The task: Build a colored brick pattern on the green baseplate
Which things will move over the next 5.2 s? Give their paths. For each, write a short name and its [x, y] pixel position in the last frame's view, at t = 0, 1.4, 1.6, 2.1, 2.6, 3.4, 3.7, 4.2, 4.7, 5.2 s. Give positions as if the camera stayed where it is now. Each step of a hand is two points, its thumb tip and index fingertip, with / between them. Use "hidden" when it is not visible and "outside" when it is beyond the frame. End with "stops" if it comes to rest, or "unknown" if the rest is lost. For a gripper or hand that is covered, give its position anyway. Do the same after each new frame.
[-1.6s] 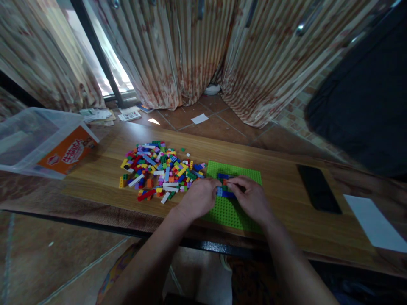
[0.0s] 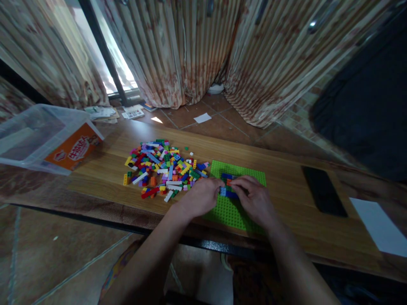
dark green brick: hidden hidden hidden hidden hidden [220, 187] [224, 196] [226, 199] stops
left hand: [218, 190]/[225, 193] [188, 175]/[196, 172] [189, 175]/[196, 173] [190, 178]/[195, 175] [190, 175]/[192, 174] [218, 192]/[220, 190] [222, 200]/[225, 200] [222, 195]/[222, 196] [221, 198]/[221, 206] [218, 196]/[220, 205]
right hand: [232, 186]/[228, 188] [225, 192]/[217, 189] [216, 195]/[207, 192] [219, 193]/[209, 192] [224, 189]/[215, 188] [262, 176]/[254, 173] [260, 176]/[252, 173] [239, 188]/[236, 184] [229, 204]/[229, 201] [230, 206]/[230, 203]

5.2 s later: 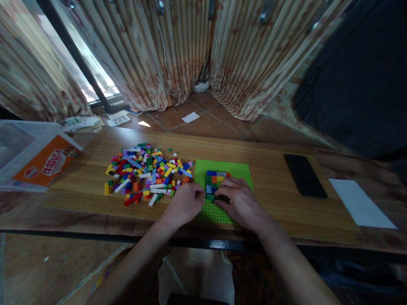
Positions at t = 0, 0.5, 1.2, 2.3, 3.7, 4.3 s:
dark green brick: [211, 197] [212, 196] [211, 196] [203, 191] hidden hidden
left hand: [203, 195]/[205, 203] [205, 193]/[207, 202] [203, 185]/[201, 194] [207, 197]/[205, 187] [202, 179]/[205, 177] [202, 163]/[206, 158]
right hand: [216, 202]/[215, 199] [218, 201]/[220, 195] [257, 161]/[255, 168] [248, 152]/[246, 160] [239, 160]/[234, 166] [255, 165]/[237, 162]

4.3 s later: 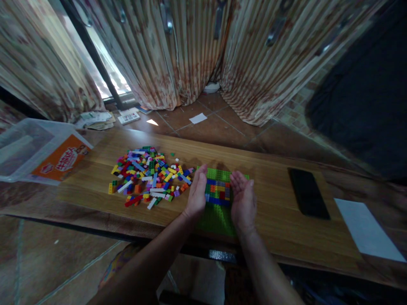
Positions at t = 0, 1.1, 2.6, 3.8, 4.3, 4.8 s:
long white brick: [125, 186] [125, 186] hidden hidden [202, 197] [207, 197]
left hand: [201, 173]/[207, 166] [196, 170]/[203, 168] [125, 188]/[131, 182] [132, 177]/[133, 178] [206, 201]/[206, 200] [206, 195]/[211, 196]
right hand: [253, 181]/[237, 173] [212, 209]/[209, 200] [170, 191]/[173, 186] [181, 184]/[178, 183] [208, 192]/[206, 187] [213, 196]/[211, 194]

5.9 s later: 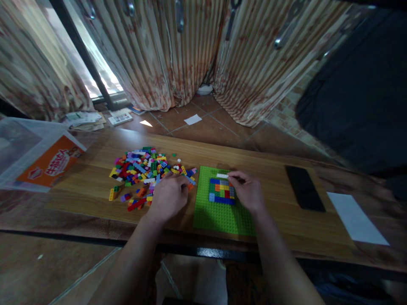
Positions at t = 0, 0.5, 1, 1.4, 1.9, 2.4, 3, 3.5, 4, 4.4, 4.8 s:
left hand: [184, 187]/[190, 187] [209, 184]/[214, 170] [209, 182]/[211, 169] [210, 184]/[211, 172] [213, 193]/[217, 181] [211, 188]/[216, 177] [209, 174]/[209, 170] [210, 174]/[210, 172] [210, 175]/[210, 173] [205, 173]/[207, 170] [158, 170]/[167, 162]
right hand: [229, 177]/[226, 177] [224, 178]/[220, 180] [224, 178]/[219, 180] [224, 181]/[219, 182] [225, 185]/[218, 185] [241, 178]/[235, 173] [246, 176]/[240, 176] [243, 178]/[238, 177] [241, 177]/[237, 176] [244, 176]/[240, 174] [236, 173]/[234, 172]

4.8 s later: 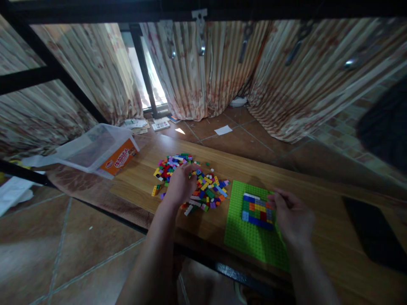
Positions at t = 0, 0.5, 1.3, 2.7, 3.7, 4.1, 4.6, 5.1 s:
small yellow brick: hidden hidden [269, 194] [270, 199] [267, 199] [272, 200] [279, 202] [279, 202]
left hand: [196, 176]/[204, 169] [217, 183]/[223, 180] [256, 189]/[257, 193] [251, 198]/[250, 189] [251, 201]/[251, 190] [247, 209]/[251, 191] [244, 201]/[247, 189] [249, 207]/[252, 195]
right hand: [275, 193]/[272, 190] [267, 189]/[263, 187] [270, 198]/[263, 194] [270, 200]/[263, 199] [275, 205]/[261, 201] [269, 213]/[260, 202] [298, 212]/[287, 198] [289, 209]/[279, 197]

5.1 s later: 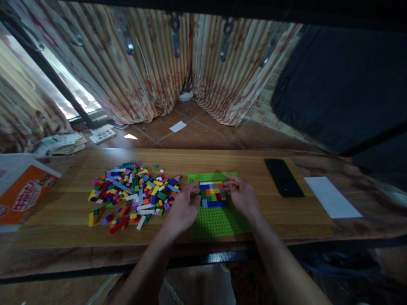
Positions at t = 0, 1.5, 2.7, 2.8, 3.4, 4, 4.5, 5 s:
long light blue brick: [173, 188] [173, 188] [173, 191] [173, 192] [181, 178] [181, 180] [172, 184] [186, 193]
left hand: [198, 196]/[200, 184] [151, 185]/[157, 178] [170, 194]/[172, 191] [170, 194]/[172, 192] [182, 188]/[178, 186] [183, 189]/[179, 186] [169, 185]/[170, 183] [184, 189]/[184, 195]
right hand: [231, 184]/[223, 177] [212, 184]/[210, 173] [233, 170]/[226, 171] [232, 170]/[226, 172] [187, 193]/[188, 184] [182, 190]/[178, 188] [177, 193]/[171, 189] [191, 193]/[187, 188]

